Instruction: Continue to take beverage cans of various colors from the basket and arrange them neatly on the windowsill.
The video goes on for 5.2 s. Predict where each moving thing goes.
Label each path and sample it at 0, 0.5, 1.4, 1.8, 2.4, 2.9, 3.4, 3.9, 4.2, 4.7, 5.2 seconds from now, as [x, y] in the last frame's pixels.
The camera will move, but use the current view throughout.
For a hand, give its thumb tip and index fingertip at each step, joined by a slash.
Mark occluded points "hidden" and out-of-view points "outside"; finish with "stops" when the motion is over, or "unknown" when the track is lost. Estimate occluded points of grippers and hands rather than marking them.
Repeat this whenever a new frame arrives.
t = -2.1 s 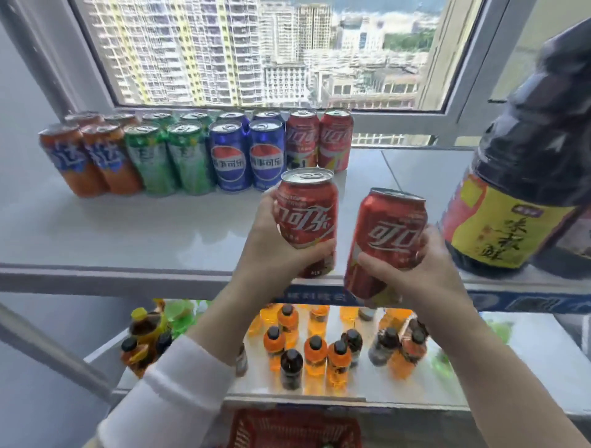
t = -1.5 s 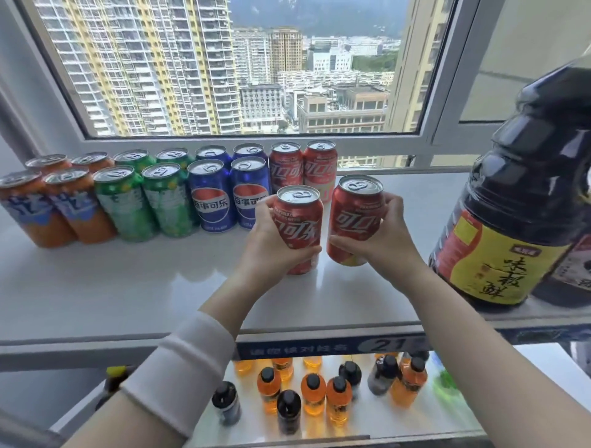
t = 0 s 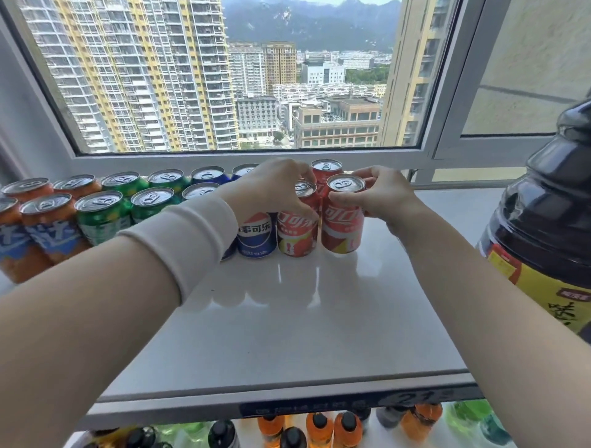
left hand: [320, 216]/[316, 179] [318, 211]/[314, 175] [317, 212]/[312, 170] [311, 205]/[309, 175] [304, 217]/[292, 177] [273, 369]/[267, 322] outside outside outside outside outside
right hand: [327, 196]/[349, 176] [322, 192]/[340, 178] [321, 192]/[344, 173] [326, 189]/[346, 176] [333, 222]/[370, 183] [325, 394]/[354, 332] outside outside outside outside outside

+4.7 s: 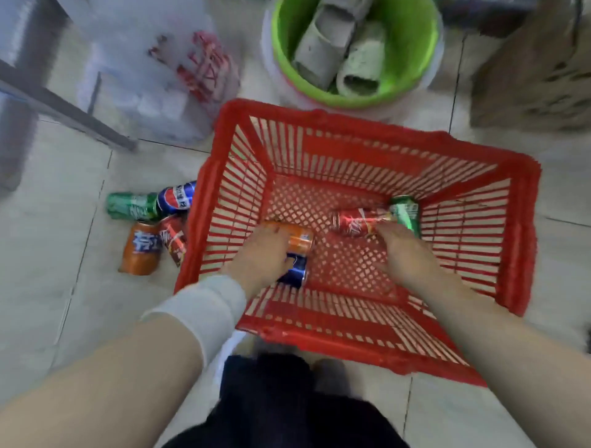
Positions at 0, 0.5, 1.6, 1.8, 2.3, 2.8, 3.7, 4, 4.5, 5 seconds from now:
red Coca-Cola can: [358, 222] [352, 218] [426, 266] hidden hidden hidden hidden hidden hidden hidden
orange Fanta can: [294, 238] [299, 239] [311, 254] hidden hidden hidden hidden hidden hidden hidden
left hand: [290, 254]/[288, 229] [303, 232]/[300, 213] [308, 236]/[317, 238] unknown
right hand: [375, 262]/[374, 219] [359, 233]/[358, 191] [385, 294]/[398, 244] unknown

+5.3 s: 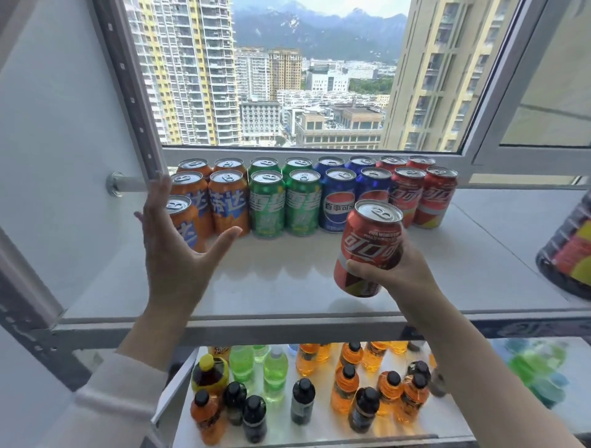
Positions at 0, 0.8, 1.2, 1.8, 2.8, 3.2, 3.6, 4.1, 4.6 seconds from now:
red Coca-Cola can: [368, 248] [467, 228] [459, 221] [456, 220] stops
left hand: [234, 223]/[166, 174] [397, 245]/[373, 224] [397, 250]/[374, 229] [447, 229]/[426, 199] [491, 185]/[471, 158] [227, 201]/[226, 186] [173, 223]/[160, 205] [173, 214]/[166, 198] [167, 248]/[148, 225]
right hand: [343, 273]/[361, 228] [446, 238]/[473, 213] [435, 229]/[472, 206] [450, 232]/[478, 206] [473, 228]/[500, 205] [287, 219]/[313, 192] [178, 257]/[205, 225] [178, 250]/[203, 221] [217, 287]/[243, 245]

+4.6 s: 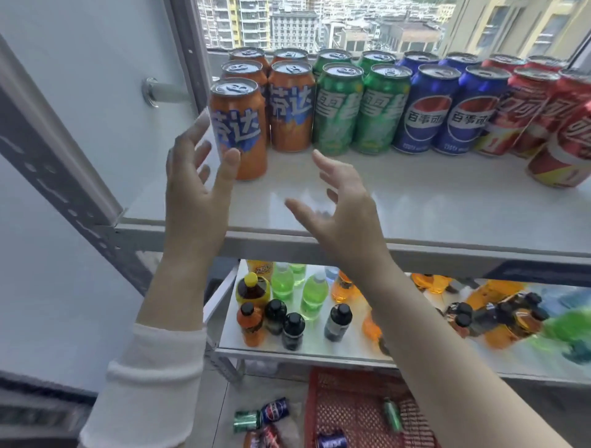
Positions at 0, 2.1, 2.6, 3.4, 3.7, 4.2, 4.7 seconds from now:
blue Pepsi can: [331, 440] [334, 431] outside outside [561, 387] [450, 176] [367, 129]
green Sprite can: [392, 415] [385, 420] outside outside outside outside [506, 143]
left hand: [232, 144]/[208, 114] [342, 420]/[337, 430] outside outside outside/[520, 347] [473, 202]/[429, 162] [396, 152]/[356, 114]
right hand: [286, 198]/[314, 153] [378, 427]/[391, 418] outside outside/[551, 439] outside [569, 243]/outside [466, 173]/[506, 128]

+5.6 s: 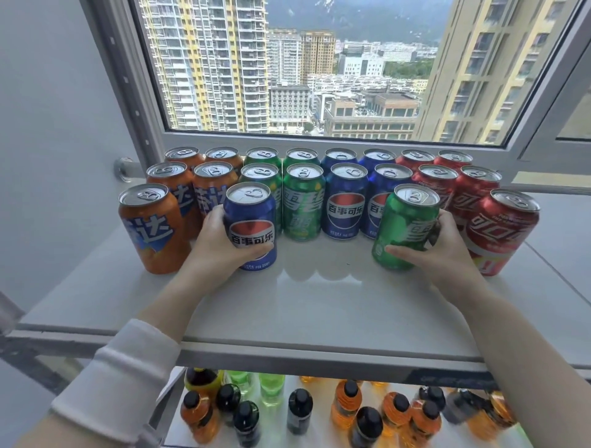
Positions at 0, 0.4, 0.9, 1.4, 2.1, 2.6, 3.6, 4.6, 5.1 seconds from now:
left hand: [271, 244]/[247, 207] [271, 220]/[234, 177] [268, 218]/[243, 179] [270, 224]/[237, 179] [231, 444]/[221, 380] outside outside outside outside
right hand: [384, 250]/[411, 210] [397, 228]/[436, 179] [402, 223]/[421, 188] [407, 229]/[447, 186] [342, 445]/[375, 387] outside outside outside outside

